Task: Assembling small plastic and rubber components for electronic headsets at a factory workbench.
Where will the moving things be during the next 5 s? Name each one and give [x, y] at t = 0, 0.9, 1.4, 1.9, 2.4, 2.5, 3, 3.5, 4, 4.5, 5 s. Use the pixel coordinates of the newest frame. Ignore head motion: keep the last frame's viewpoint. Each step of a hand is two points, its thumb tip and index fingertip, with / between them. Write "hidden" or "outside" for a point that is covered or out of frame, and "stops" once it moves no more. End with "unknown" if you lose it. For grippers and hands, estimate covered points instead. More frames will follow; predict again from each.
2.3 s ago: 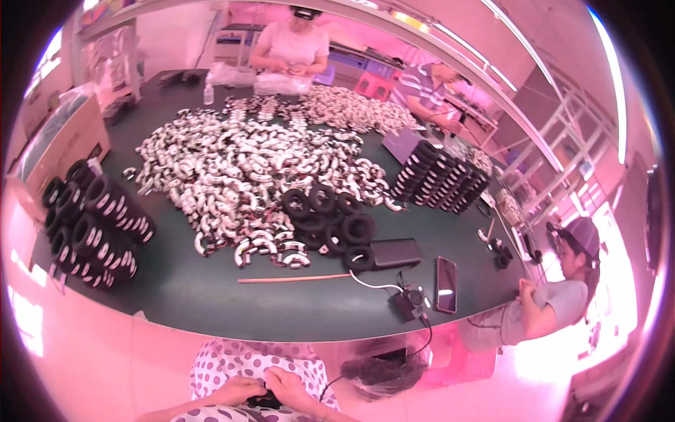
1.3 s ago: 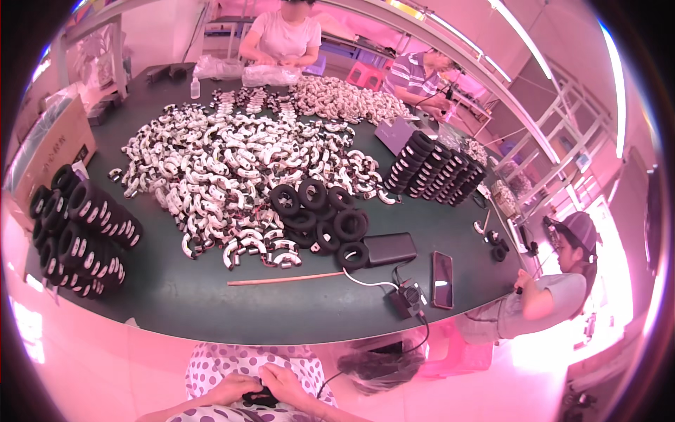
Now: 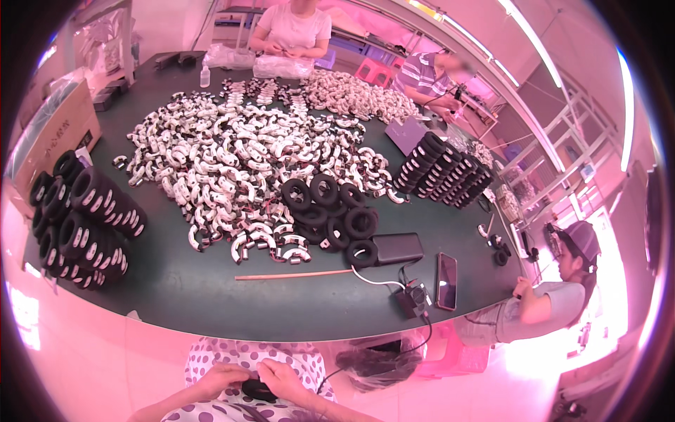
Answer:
left hand: [245, 374]/[252, 376] [244, 371]/[251, 370] [272, 400]/[273, 388] [266, 393]/[267, 393] [260, 384]/[262, 395] [259, 384]/[263, 395] [257, 385]/[261, 396] [258, 386]/[264, 395] [257, 385]/[263, 395] [257, 386]/[261, 396] [260, 386]/[268, 396]

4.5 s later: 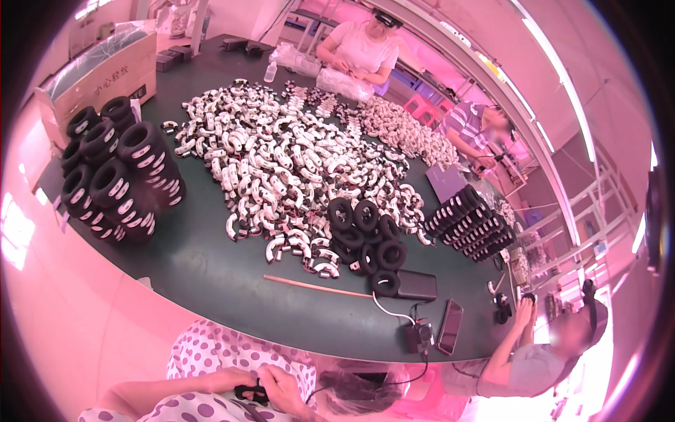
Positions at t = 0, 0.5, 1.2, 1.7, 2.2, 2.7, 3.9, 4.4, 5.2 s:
black ear pad ring with white plastic insert: [252, 394] [254, 396] [273, 411] [266, 414] [264, 415] [259, 419] outside [245, 421] [239, 421]
left hand: [252, 382]/[252, 393] [255, 384]/[260, 395] [263, 406]/[264, 415] [255, 421]/[252, 413] [257, 410]/[253, 413] [250, 414]/[247, 413] [243, 417]/[240, 421] [239, 417]/[235, 421] outside
right hand: [262, 369]/[263, 378] [263, 369]/[263, 372] [275, 389]/[283, 401] [274, 400]/[285, 409] [268, 399]/[278, 408] [263, 404]/[272, 411] [253, 411]/[258, 412] [252, 412]/[250, 410] [250, 413]/[250, 412]

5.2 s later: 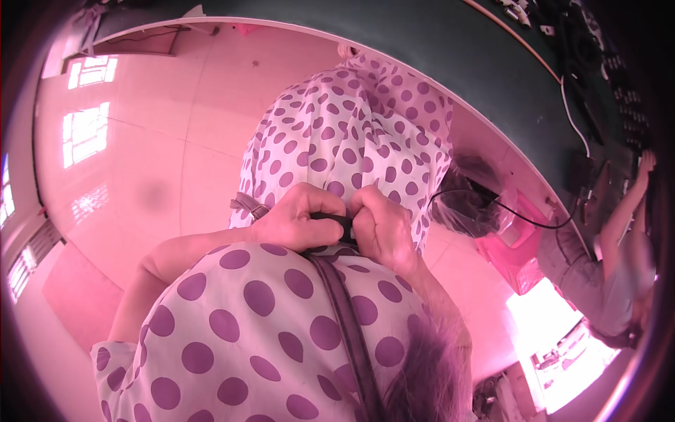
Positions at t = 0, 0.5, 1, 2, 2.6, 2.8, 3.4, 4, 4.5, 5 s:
black ear pad ring with white plastic insert: [340, 225] [340, 228] [342, 232] [341, 230] [338, 218] [337, 217] [335, 212] [328, 215] [327, 216] [332, 210]
left hand: [331, 233]/[330, 241] [340, 244]/[335, 236] [345, 242]/[333, 233] [339, 247]/[346, 224] [349, 234]/[348, 212] [349, 234]/[348, 212] [347, 225]/[352, 201] [327, 230]/[333, 202] [334, 231]/[335, 208] [343, 231]/[342, 202]
right hand: [359, 210]/[360, 209] [365, 207]/[366, 204] [362, 201]/[366, 203] [317, 259]/[344, 189] [328, 234]/[338, 157] [345, 190]/[341, 155] [371, 169]/[348, 168] [353, 180]/[344, 178] [350, 186]/[348, 183] [353, 183]/[351, 182]

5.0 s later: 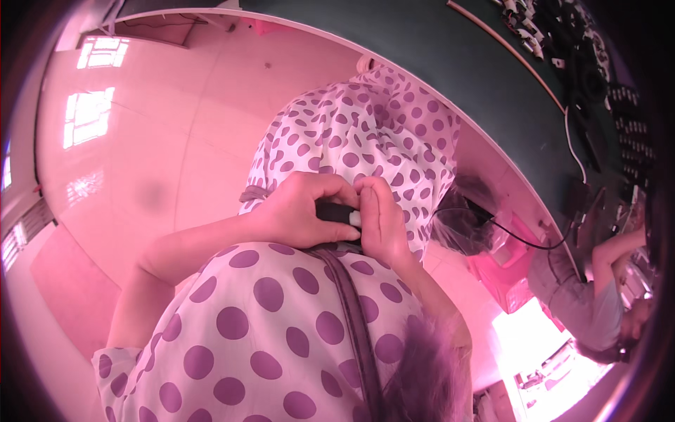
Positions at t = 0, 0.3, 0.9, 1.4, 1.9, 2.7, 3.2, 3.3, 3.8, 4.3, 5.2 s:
black ear pad ring with white plastic insert: [337, 214] [335, 221] [332, 228] [330, 217] [334, 211] [349, 210] [339, 210] [343, 215] [357, 219] [345, 230] [335, 213]
left hand: [348, 237]/[349, 207] [333, 243]/[343, 216] [342, 241]/[341, 214] [340, 234]/[343, 211] [341, 226]/[341, 217] [337, 207]/[354, 184] [328, 209]/[338, 198] [328, 208]/[335, 194] [334, 211]/[344, 205] [322, 213]/[326, 213] [338, 225]/[342, 198]
right hand: [361, 190]/[359, 188] [364, 191]/[356, 190] [357, 198]/[356, 196] [354, 194]/[354, 193] [355, 180]/[345, 188] [368, 165]/[354, 168] [364, 164]/[350, 168] [364, 166]/[350, 172] [370, 163]/[355, 169] [358, 168]/[349, 170] [367, 178]/[359, 177]

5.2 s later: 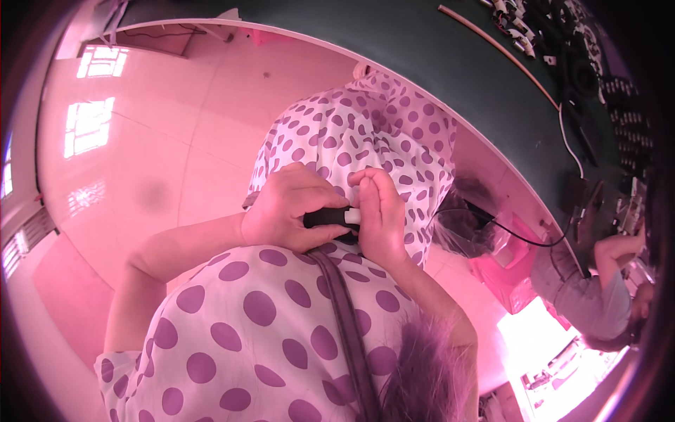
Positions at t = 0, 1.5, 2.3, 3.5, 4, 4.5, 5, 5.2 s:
black ear pad ring with white plastic insert: [334, 218] [342, 224] [329, 217] [332, 211] [338, 221] [346, 228] [333, 216] [339, 223]
right hand: [365, 184]/[357, 183] [361, 185]/[356, 186] [353, 192]/[350, 188] [357, 173]/[348, 175] [357, 178]/[351, 181] [352, 179]/[351, 182] [367, 169]/[359, 172] [365, 174]/[355, 180]

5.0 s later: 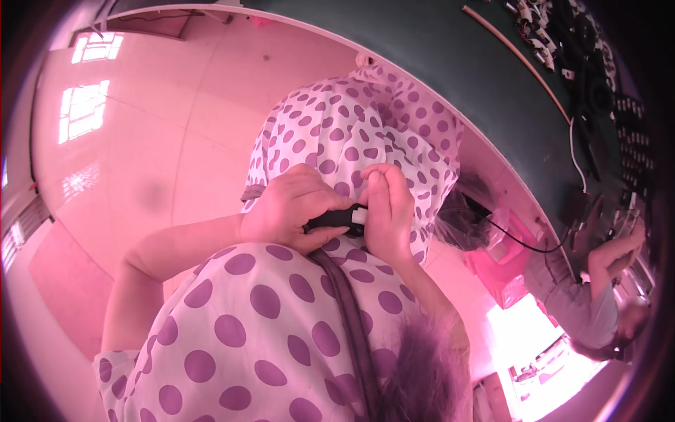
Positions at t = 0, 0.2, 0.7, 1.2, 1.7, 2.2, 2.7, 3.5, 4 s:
black ear pad ring with white plastic insert: [339, 219] [344, 226] [335, 216] [342, 220] [330, 204] [338, 212] [332, 216] [331, 208] [338, 219]
left hand: [339, 227]/[346, 202] [338, 228]/[352, 207] [337, 234]/[345, 215] [337, 226]/[345, 217] [341, 223]/[340, 207] [327, 212]/[327, 206] [335, 210]/[329, 205] [326, 227]/[332, 196] [330, 226]/[337, 205]
right hand: [375, 172]/[366, 173] [373, 177]/[361, 181] [361, 181]/[359, 179] [364, 182]/[361, 177] [351, 181]/[357, 174] [365, 208]/[348, 205] [336, 162]/[335, 158] [354, 174]/[345, 174] [350, 181]/[349, 173]

